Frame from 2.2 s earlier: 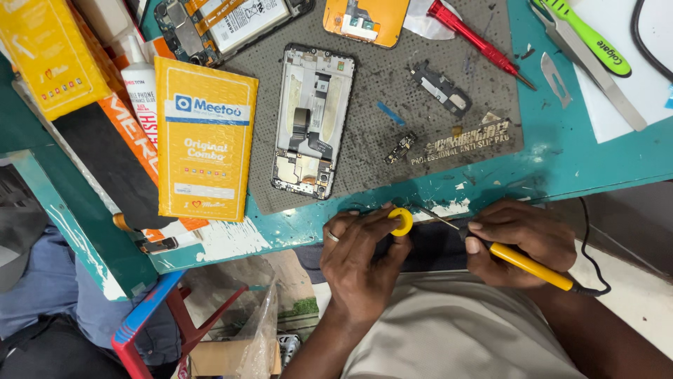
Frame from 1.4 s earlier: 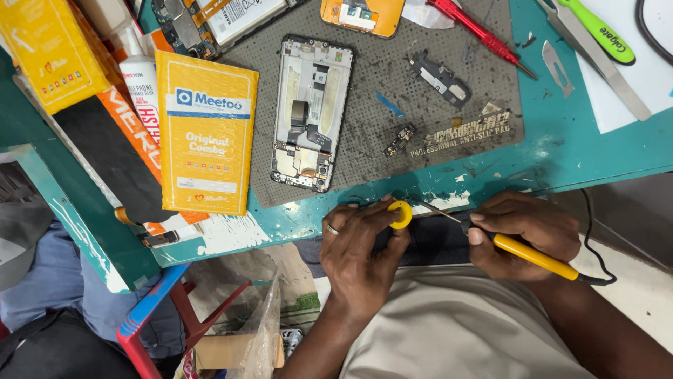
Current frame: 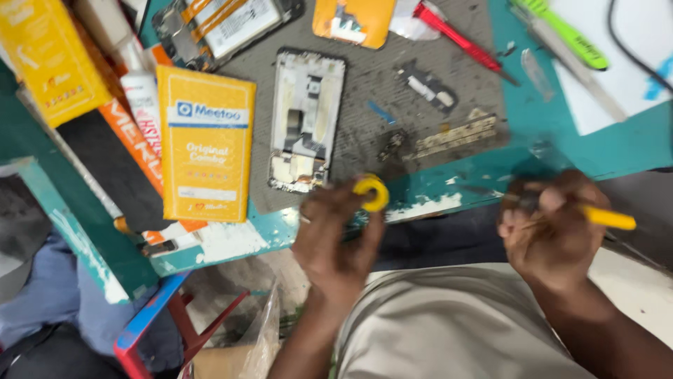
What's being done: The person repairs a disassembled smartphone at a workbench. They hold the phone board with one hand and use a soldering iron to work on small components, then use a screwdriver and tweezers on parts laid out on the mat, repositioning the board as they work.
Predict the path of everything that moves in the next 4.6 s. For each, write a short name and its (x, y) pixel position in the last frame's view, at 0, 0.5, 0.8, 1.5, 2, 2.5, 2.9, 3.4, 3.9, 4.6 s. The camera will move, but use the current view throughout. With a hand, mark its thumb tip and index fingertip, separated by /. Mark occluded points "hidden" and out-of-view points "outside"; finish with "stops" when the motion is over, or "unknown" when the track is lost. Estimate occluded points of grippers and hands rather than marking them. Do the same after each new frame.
yellow-handled soldering iron: (563, 208) (573, 178) (577, 178) (555, 221) (532, 223) (533, 222) (547, 216) (585, 176) (527, 224) (487, 223)
yellow solder wire spool: (370, 194) (350, 106) (368, 140) (413, 201) (411, 202) (412, 202) (408, 198) (351, 89) stops
left hand: (375, 205)/(364, 191) (361, 117)/(350, 106) (381, 149)/(355, 135) (425, 210)/(404, 191) (419, 211)/(398, 191) (416, 211)/(398, 192) (417, 207)/(392, 186) (369, 118)/(340, 105) (426, 202)/(392, 156) (424, 218)/(386, 170)
right hand: (546, 196)/(536, 204) (592, 165)/(578, 186) (589, 159)/(582, 182) (520, 199)/(528, 193) (493, 199)/(503, 201) (496, 197)/(507, 201) (523, 195)/(529, 196) (610, 159)/(584, 179) (495, 199)/(517, 196) (458, 200)/(473, 190)

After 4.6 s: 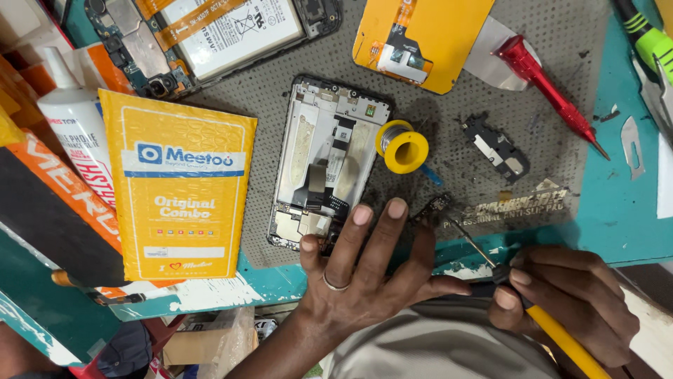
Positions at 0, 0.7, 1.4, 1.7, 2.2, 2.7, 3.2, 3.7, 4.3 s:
yellow-handled soldering iron: (537, 314) (530, 308) (529, 309) (530, 308) (527, 304) (524, 304) (523, 305) (524, 307) (529, 309)
right hand: (499, 274)/(522, 269) (493, 273)/(515, 263) (493, 272)/(513, 264) (494, 273)/(514, 264) (492, 274)/(512, 262) (490, 275)/(511, 262) (490, 273)/(509, 262) (493, 274)/(510, 267) (501, 271)/(516, 265)

